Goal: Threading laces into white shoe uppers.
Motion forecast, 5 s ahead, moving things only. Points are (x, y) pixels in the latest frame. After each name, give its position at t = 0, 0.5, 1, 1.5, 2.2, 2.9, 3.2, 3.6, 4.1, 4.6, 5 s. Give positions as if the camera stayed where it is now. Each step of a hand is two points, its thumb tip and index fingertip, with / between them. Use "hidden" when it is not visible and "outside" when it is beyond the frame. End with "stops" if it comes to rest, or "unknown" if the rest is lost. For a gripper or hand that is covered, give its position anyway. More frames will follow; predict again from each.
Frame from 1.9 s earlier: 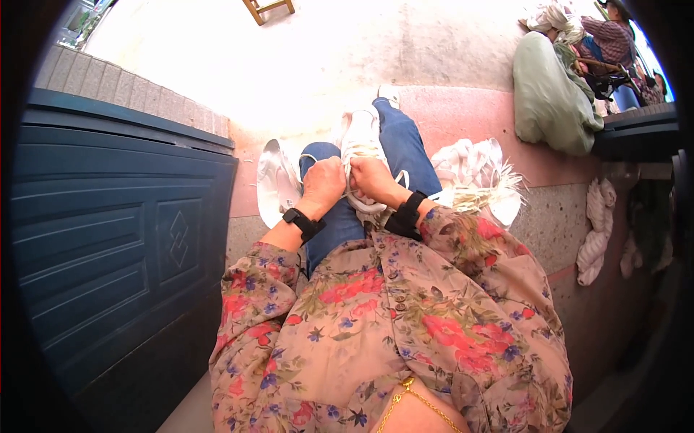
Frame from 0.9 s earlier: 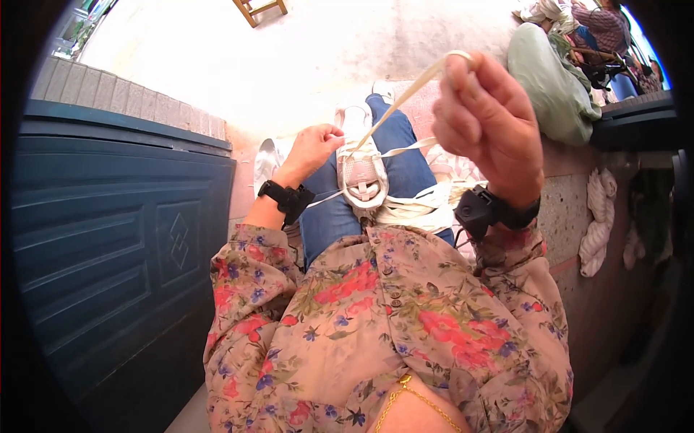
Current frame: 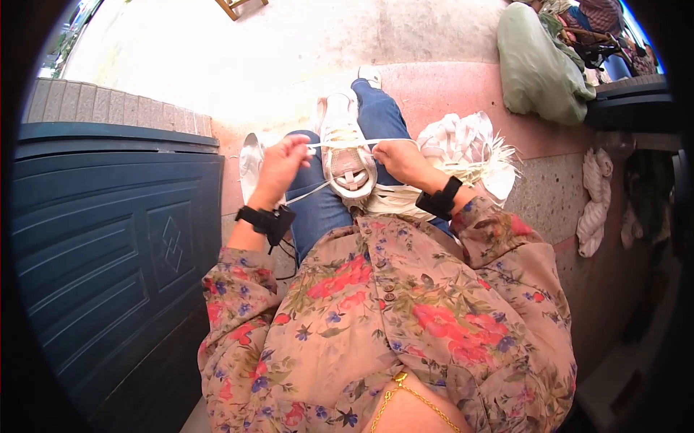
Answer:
white shoe upper: (253, 168) (253, 168) (253, 168) (253, 168) (253, 168) (253, 168) (253, 168) (253, 168) (253, 168) (240, 202) (204, 200)
flat white shoelace: (345, 144) (343, 145) (335, 147) (333, 147) (339, 140) (352, 136) (353, 127) (339, 118) (318, 149) stops
left hand: (304, 146)/(309, 142) (308, 164)/(311, 161) (313, 163)/(313, 164) (314, 157)/(312, 159) (331, 166)/(324, 161) (334, 163)/(333, 160) (339, 142)/(339, 140) (352, 119)/(351, 118) (258, 185)/(249, 179) (226, 193)/(224, 203) (224, 174)/(221, 189)
right hand: (375, 156)/(378, 158) (375, 154)/(377, 153) (370, 153)/(370, 152) (366, 154)/(371, 152) (359, 159)/(357, 155) (357, 161)/(358, 157) (351, 139)/(352, 139) (360, 117)/(359, 118) (434, 142)/(437, 132) (403, 97)/(406, 75) (258, 233)/(250, 198)

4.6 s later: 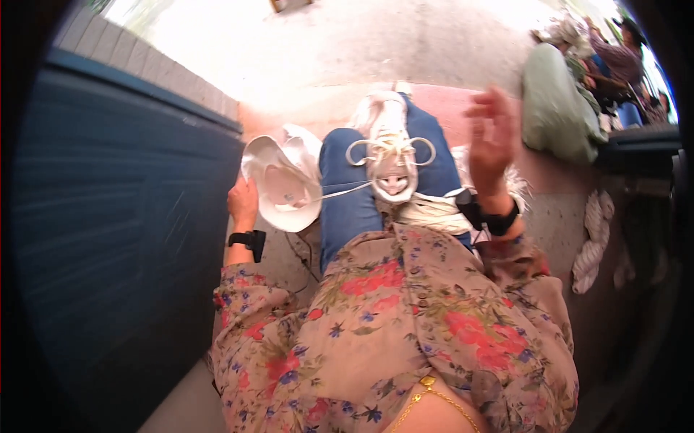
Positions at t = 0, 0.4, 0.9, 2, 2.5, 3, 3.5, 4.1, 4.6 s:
white shoe upper: (280, 186) (287, 164) (349, 164) (399, 146) (377, 148) (388, 146) (385, 158) (397, 166) (391, 163)
flat white shoelace: hidden hidden hidden hidden hidden hidden hidden (443, 193) (426, 193)
left hand: (252, 177)/(247, 187) (283, 150)/(274, 166) (318, 177)/(324, 182) (380, 192)/(380, 178) (369, 207)/(371, 186) (370, 186)/(371, 173) (364, 174)/(354, 169) (368, 175)/(367, 168) (421, 200)/(422, 194)
right hand: (473, 115)/(480, 97) (303, 220)/(296, 183) (351, 166)/(344, 158) (431, 143)/(416, 137) (411, 161)/(389, 167) (396, 163)/(403, 152) (396, 180)/(404, 166) (445, 177)/(444, 173) (434, 200)/(434, 196)

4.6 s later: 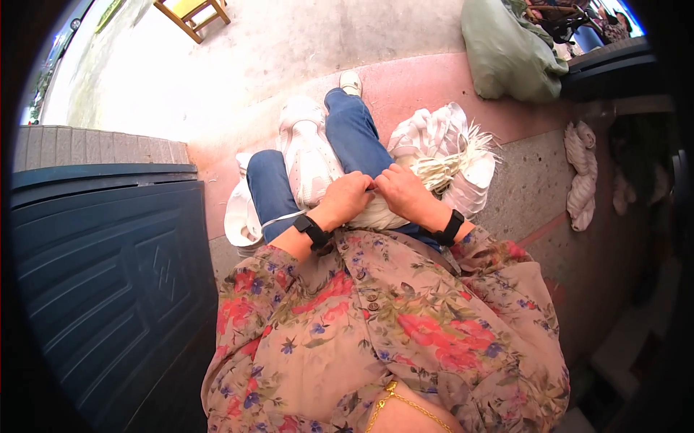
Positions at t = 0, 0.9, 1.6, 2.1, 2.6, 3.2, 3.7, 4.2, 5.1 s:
white shoe upper: (314, 168) (314, 168) (314, 168) (320, 179) (320, 180) (321, 180) (319, 180) (320, 179) (323, 176)
flat white shoelace: (373, 186) (332, 175) (327, 143) (318, 155) (318, 153) stops
left hand: (370, 195)/(369, 187) (305, 187)/(301, 195) (310, 161)/(304, 156) (312, 156)/(307, 159) (312, 157)/(307, 159) (309, 159)/(303, 156) (304, 158)/(304, 157) (303, 159)/(301, 157) (111, 311)/(111, 312)
right hand: (382, 190)/(381, 187) (355, 156)/(346, 147) (328, 146)/(335, 155) (324, 154)/(326, 154) (324, 151)/(328, 151) (325, 155)/(320, 153) (320, 149)/(314, 142) (317, 151)/(315, 145) (570, 101)/(569, 99)

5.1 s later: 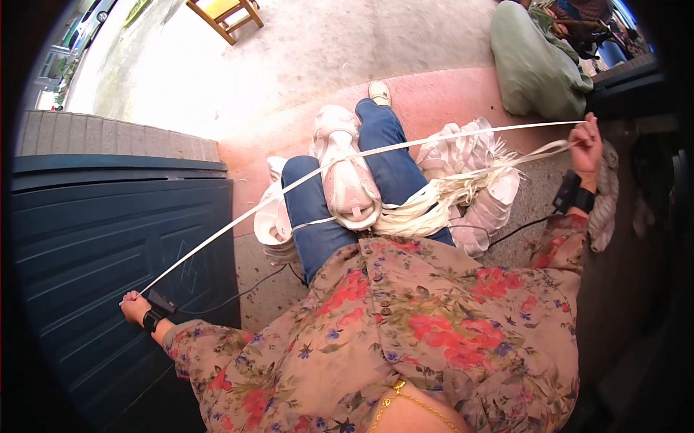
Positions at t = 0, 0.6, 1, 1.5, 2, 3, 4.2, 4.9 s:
white shoe upper: (349, 184) (349, 184) (349, 184) (349, 184) (360, 183) (365, 188) (356, 183) (357, 179)
flat white shoelace: (347, 158) (358, 153) (364, 151) (361, 150) (354, 153) (363, 146) (339, 158) (359, 153)
left hand: (127, 295)/(127, 296) (244, 180)/(243, 173) (355, 160)/(356, 163) (350, 154)/(354, 155) (352, 154)/(355, 155) (361, 164)/(354, 163) (326, 151)/(324, 154) (330, 157)/(326, 159)
right hand: (592, 120)/(591, 117) (570, 108)/(567, 94) (420, 126)/(414, 122) (370, 156)/(370, 156) (362, 158)/(364, 159) (368, 165)/(371, 162) (347, 159)/(350, 152) (360, 126)/(358, 141)

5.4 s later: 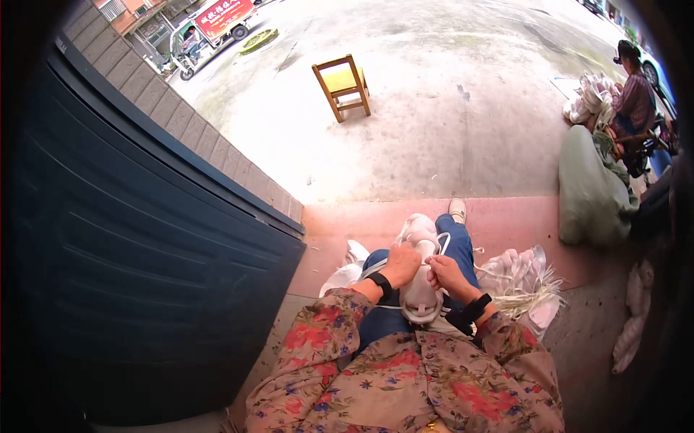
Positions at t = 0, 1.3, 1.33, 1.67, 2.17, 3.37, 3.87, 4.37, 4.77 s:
flat white shoelace: (432, 258) (428, 266) (432, 266) (432, 266) (419, 268) hidden (487, 236) (485, 241) (485, 248)
left hand: (414, 262)/(412, 263) (434, 294)/(437, 287) (439, 298)/(441, 291) (437, 277)/(438, 275) (420, 274)/(419, 280) (417, 252)/(421, 244) (435, 260)/(438, 251) (429, 260)/(438, 250) (433, 250)/(437, 244)
right hand: (430, 261)/(425, 265) (447, 286)/(447, 298) (452, 280)/(451, 291) (444, 267)/(435, 272) (424, 269)/(416, 265) unknown

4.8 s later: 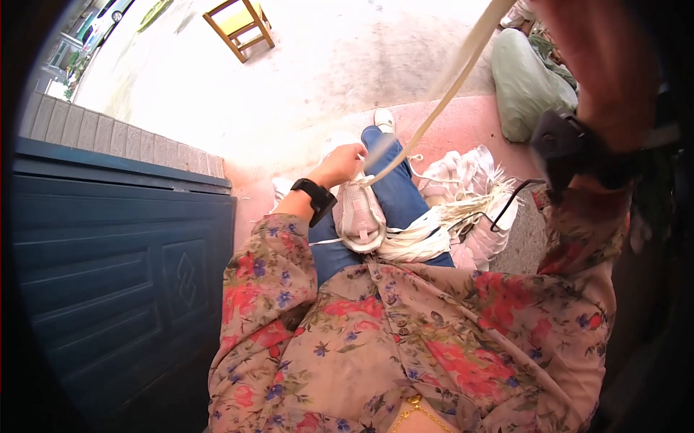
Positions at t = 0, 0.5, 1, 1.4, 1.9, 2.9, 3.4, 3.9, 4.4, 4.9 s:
flat white shoelace: (410, 149) (412, 155) (414, 160) (368, 191) (363, 205) outside (340, 210) (352, 193) stops
left hand: (360, 167)/(364, 159) (335, 175)/(339, 168) (340, 182)/(347, 165) (338, 176)/(340, 167) (359, 169)/(361, 168) (371, 175)/(366, 140) (117, 215)/(123, 214) (265, 205)/(270, 209) (324, 208)/(324, 213) (325, 204)/(324, 201)

